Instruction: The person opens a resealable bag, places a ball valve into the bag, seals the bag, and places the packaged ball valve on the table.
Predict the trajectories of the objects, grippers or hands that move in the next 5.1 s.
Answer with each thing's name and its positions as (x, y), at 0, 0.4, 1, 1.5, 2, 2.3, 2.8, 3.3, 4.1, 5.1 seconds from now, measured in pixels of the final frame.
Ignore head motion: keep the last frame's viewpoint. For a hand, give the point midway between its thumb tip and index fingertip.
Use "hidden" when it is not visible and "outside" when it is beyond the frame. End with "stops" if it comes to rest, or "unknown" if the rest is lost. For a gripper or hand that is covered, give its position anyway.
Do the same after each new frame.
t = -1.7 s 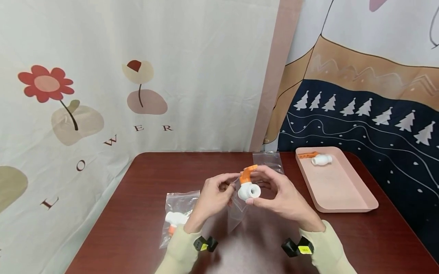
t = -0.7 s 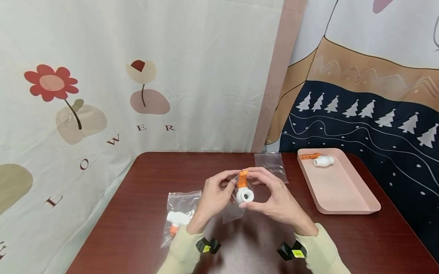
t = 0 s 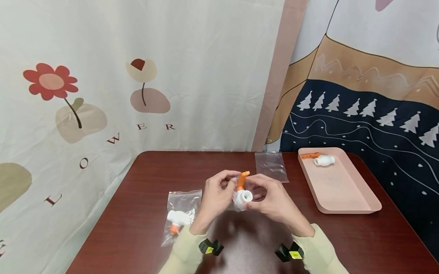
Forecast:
white ball valve with orange handle: (243, 193) (242, 196) (237, 202) (242, 211) (253, 216) (251, 207) (245, 204) (246, 201) (248, 200) (242, 200)
clear resealable bag: (238, 198) (238, 198) (236, 198) (240, 205) (246, 208) (248, 201) (248, 198) stops
left hand: (233, 177) (232, 178) (228, 175) (226, 179) (226, 190) (228, 194) (228, 187) (228, 182) (227, 182) (234, 183)
right hand: (237, 195) (238, 196) (238, 196) (240, 201) (249, 200) (258, 194) (259, 186) (260, 181) (259, 181) (256, 181)

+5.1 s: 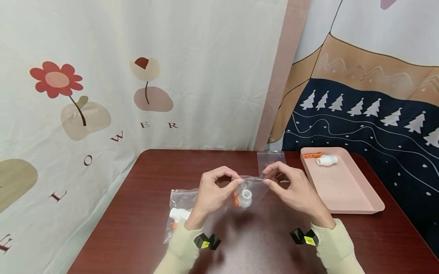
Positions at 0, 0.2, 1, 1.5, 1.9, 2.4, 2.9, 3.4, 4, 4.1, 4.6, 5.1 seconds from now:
white ball valve with orange handle: (244, 199) (245, 204) (250, 208) (247, 207) (251, 209) (251, 209) (251, 207) (250, 204) (246, 202) stops
clear resealable bag: (247, 194) (245, 198) (246, 203) (246, 202) (249, 203) (248, 203) (248, 201) (248, 198) (246, 195) stops
left hand: (236, 182) (242, 185) (246, 189) (243, 186) (247, 189) (247, 189) (246, 188) (243, 185) (239, 180) (238, 180) (236, 178) (233, 176)
right hand: (258, 180) (248, 184) (246, 190) (247, 190) (248, 191) (249, 192) (249, 190) (252, 188) (256, 186) (256, 186) (257, 185) (263, 183)

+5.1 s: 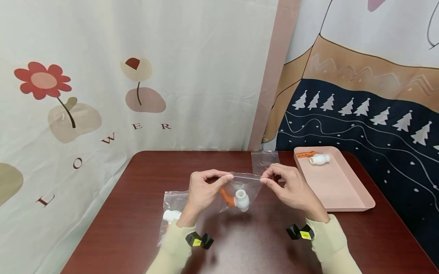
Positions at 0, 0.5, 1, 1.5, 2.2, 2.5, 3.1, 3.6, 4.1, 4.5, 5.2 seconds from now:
white ball valve with orange handle: (239, 200) (236, 199) (244, 208) (247, 209) (241, 204) (238, 203) (250, 203) (260, 199) (257, 200) (239, 201) (220, 217)
clear resealable bag: (240, 193) (238, 192) (240, 201) (242, 202) (240, 197) (240, 195) (247, 193) (256, 188) (255, 186) (236, 188) (217, 205)
left hand: (226, 177) (229, 177) (242, 184) (244, 187) (234, 181) (228, 177) (229, 176) (244, 190) (241, 187) (223, 188) (205, 204)
right hand: (256, 183) (255, 182) (244, 190) (243, 190) (251, 188) (257, 186) (258, 184) (265, 175) (268, 171) (274, 168) (302, 181)

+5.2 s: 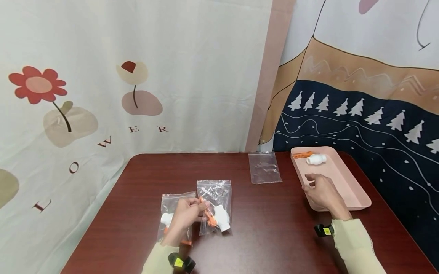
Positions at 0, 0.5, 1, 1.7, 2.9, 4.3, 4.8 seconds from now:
clear resealable bag: (215, 206) (212, 214) (212, 214) (211, 215) (209, 211) stops
clear resealable bag: (265, 167) (265, 167) (265, 167) (265, 167) (265, 167) (265, 169) (263, 183)
left hand: (203, 206) (200, 211) (197, 213) (196, 218) (254, 192) (266, 198) (259, 215)

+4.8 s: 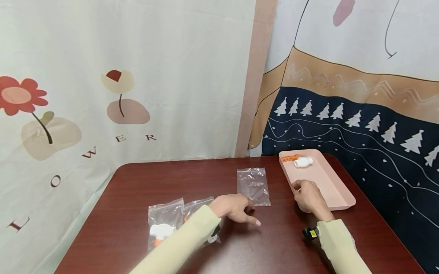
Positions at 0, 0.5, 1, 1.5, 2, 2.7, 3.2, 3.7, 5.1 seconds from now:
clear resealable bag: (253, 186) (250, 201) (251, 201) (251, 202) (251, 201) (246, 198) (235, 194) (229, 194) (232, 207)
left hand: (251, 219) (245, 204) (241, 188) (237, 187) (237, 188) (238, 181) (229, 174) (217, 175) (226, 190)
right hand: (288, 189) (288, 190) (288, 190) (288, 190) (287, 189) (287, 190) (288, 189) (276, 178) (234, 192)

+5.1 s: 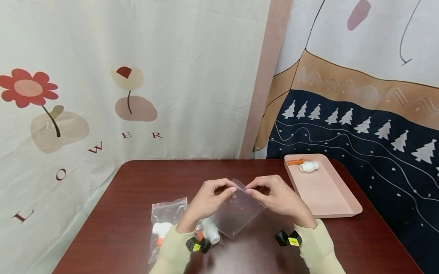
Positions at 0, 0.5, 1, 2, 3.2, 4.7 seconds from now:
clear resealable bag: (237, 209) (239, 209) (244, 199) (242, 195) (244, 200) (242, 199)
left hand: (232, 192) (233, 191) (230, 186) (235, 194) (227, 201) (232, 193)

